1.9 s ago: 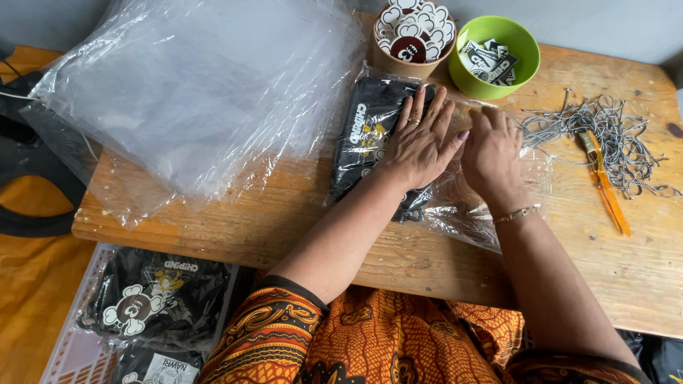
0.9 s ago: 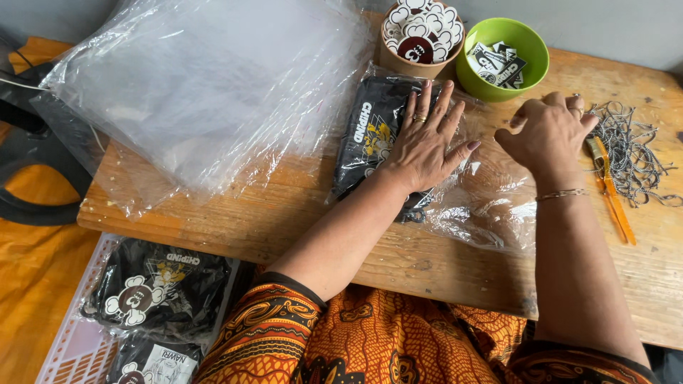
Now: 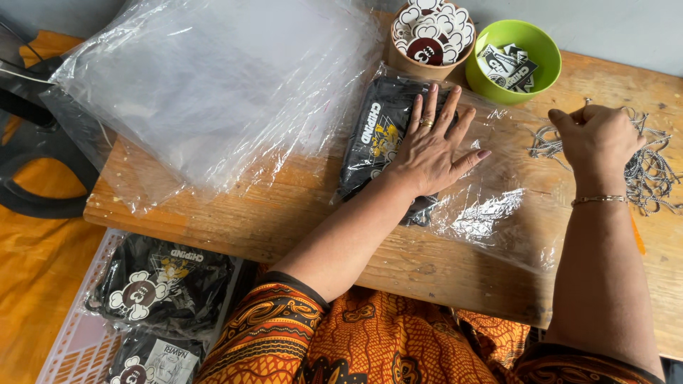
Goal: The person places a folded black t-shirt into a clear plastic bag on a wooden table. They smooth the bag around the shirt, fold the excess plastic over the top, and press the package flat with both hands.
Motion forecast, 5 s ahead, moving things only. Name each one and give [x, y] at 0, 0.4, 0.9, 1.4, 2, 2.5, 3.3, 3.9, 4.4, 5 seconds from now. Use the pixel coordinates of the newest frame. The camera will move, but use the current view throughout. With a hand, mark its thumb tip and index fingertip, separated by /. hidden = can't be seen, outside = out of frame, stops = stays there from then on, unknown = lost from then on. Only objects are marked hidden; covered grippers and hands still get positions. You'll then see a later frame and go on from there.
black printed t-shirt in clear plastic bag: [403, 147] [404, 147] [404, 148] [404, 149] [404, 149] [403, 150] [404, 150] [404, 150] [408, 152] [417, 152]
left hand: [483, 154]/[473, 106] [482, 153]/[477, 108] [484, 155]/[473, 108] [486, 157]/[478, 106] [480, 146]/[470, 101] [459, 150]/[469, 101] [481, 135]/[469, 101] [473, 155]/[464, 127] [457, 218]/[451, 159] [441, 223]/[445, 216]
right hand: [553, 113]/[564, 130] [539, 134]/[552, 129] [551, 128]/[555, 125] [557, 131]/[563, 120] [545, 106]/[557, 89] [457, 126]/[463, 104] [430, 183]/[450, 146] [425, 201]/[449, 163] [437, 208]/[454, 157] [448, 210]/[462, 152]

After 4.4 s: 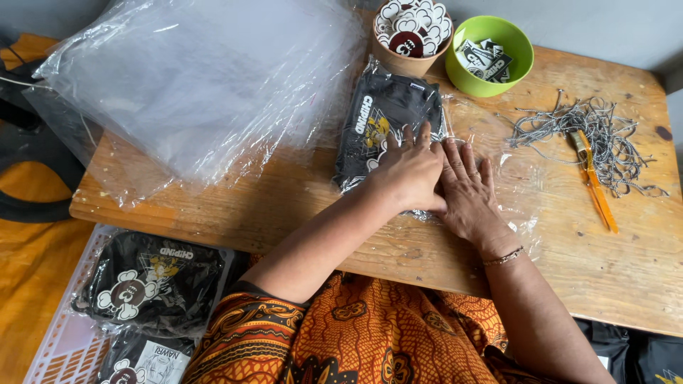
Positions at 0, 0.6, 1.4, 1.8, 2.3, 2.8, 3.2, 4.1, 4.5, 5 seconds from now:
black printed t-shirt in clear plastic bag: [393, 143] [401, 143] [406, 178] [416, 182] [431, 202] [450, 171] [444, 144] [471, 150] [455, 145] [459, 148]
left hand: [440, 204]/[433, 148] [426, 210]/[430, 204] [458, 163]/[452, 166] [422, 108]/[395, 116] [434, 125]/[414, 123] [405, 80]/[413, 100] [381, 63]/[388, 73] [409, 95]/[415, 87] [391, 71]/[394, 76] [388, 68]/[396, 73]
right hand: [422, 197]/[437, 147] [432, 198]/[444, 142] [486, 177]/[492, 149] [506, 208]/[500, 231] [524, 190]/[527, 189] [555, 108]/[556, 107] [524, 97]/[517, 96] [572, 101]/[568, 108] [553, 118]/[560, 129] [571, 102]/[571, 120]

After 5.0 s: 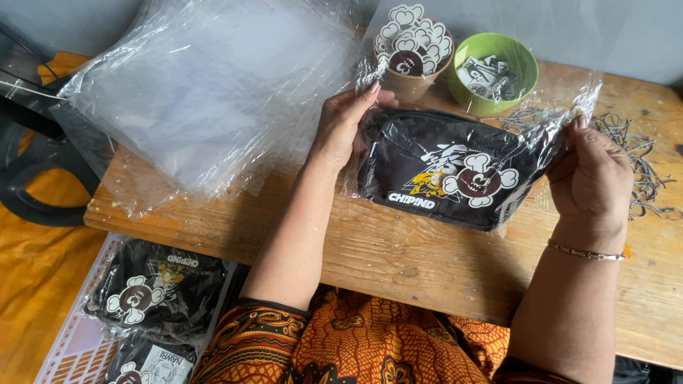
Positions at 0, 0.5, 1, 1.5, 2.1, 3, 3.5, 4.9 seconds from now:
black printed t-shirt in clear plastic bag: [454, 169] [460, 168] [458, 170] [465, 137] [464, 158] [439, 168] [438, 168] [427, 170]
left hand: [380, 90]/[390, 94] [393, 110]/[393, 107] [401, 107]/[399, 100] [400, 62]/[405, 73] [381, 143]/[386, 141] [373, 143]/[375, 146] [360, 133]/[358, 143] [429, 141]/[411, 126]
right hand: [572, 123]/[571, 142] [582, 122]/[582, 137] [566, 126]/[568, 138] [601, 83]/[599, 101] [556, 177]/[557, 175] [525, 194]/[526, 194] [524, 173]/[518, 188] [507, 163]/[526, 151]

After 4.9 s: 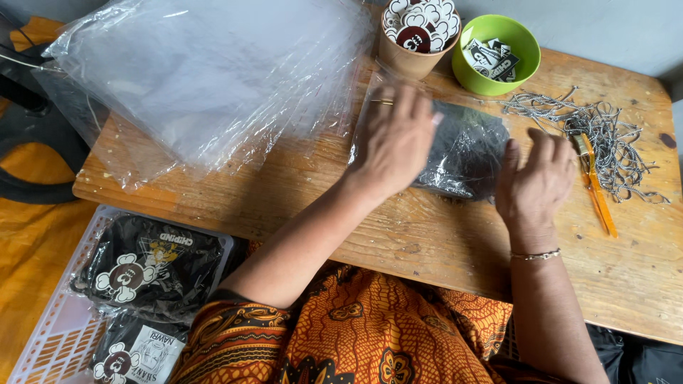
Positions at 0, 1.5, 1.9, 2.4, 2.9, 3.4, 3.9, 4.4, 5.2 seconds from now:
left hand: [438, 114]/[420, 99] [435, 141]/[445, 114] [434, 142]/[444, 116] [433, 144]/[444, 117] [438, 144]/[445, 116] [441, 143]/[444, 117] [442, 142]/[444, 118] [432, 138]/[435, 105] [431, 145]/[418, 93]
right hand: [510, 140]/[528, 129] [437, 142]/[461, 113] [436, 142]/[459, 114] [436, 143]/[459, 113] [441, 147]/[460, 114] [461, 143]/[478, 116] [442, 134]/[465, 109] [438, 142]/[460, 112] [442, 153]/[463, 116]

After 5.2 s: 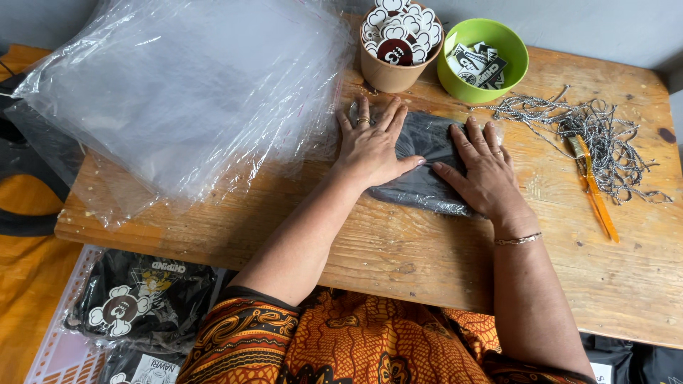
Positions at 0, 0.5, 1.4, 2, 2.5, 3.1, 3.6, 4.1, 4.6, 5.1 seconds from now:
left hand: [420, 161]/[404, 108] [421, 158]/[403, 109] [419, 147]/[404, 108] [406, 144]/[403, 110] [409, 140]/[402, 109] [409, 142]/[403, 110] [410, 139]/[403, 107] [412, 123]/[397, 96] [477, 163]/[451, 127] [432, 146]/[422, 121]
right hand: [432, 168]/[453, 127] [455, 151]/[483, 120] [450, 164]/[468, 131] [375, 188]/[399, 135] [434, 161]/[452, 133] [413, 159]/[430, 125] [441, 156]/[461, 126] [437, 159]/[460, 125] stops

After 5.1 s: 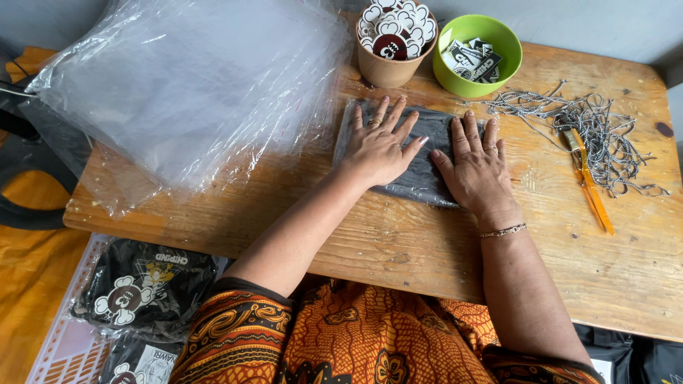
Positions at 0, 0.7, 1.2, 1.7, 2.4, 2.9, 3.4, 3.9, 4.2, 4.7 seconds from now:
black printed t-shirt in clear plastic bag: [418, 153] [424, 153] [424, 153] [424, 147] [443, 136] [458, 114] [433, 139] [426, 151] stops
left hand: [425, 137]/[417, 114] [410, 195]/[394, 151] [395, 204]/[406, 160] [397, 186]/[407, 154] [394, 131]/[393, 123] [389, 128]/[381, 88] [387, 122]/[351, 86] [377, 125]/[355, 114] [383, 121]/[359, 89] [417, 142]/[410, 112]
right hand: [432, 152]/[455, 119] [435, 161]/[463, 127] [438, 158]/[466, 126] [444, 152]/[468, 126] [517, 194]/[499, 120] [510, 134]/[508, 120] [507, 133]/[497, 124] [473, 159]/[498, 140] [495, 134]/[513, 128] [440, 150]/[468, 123]

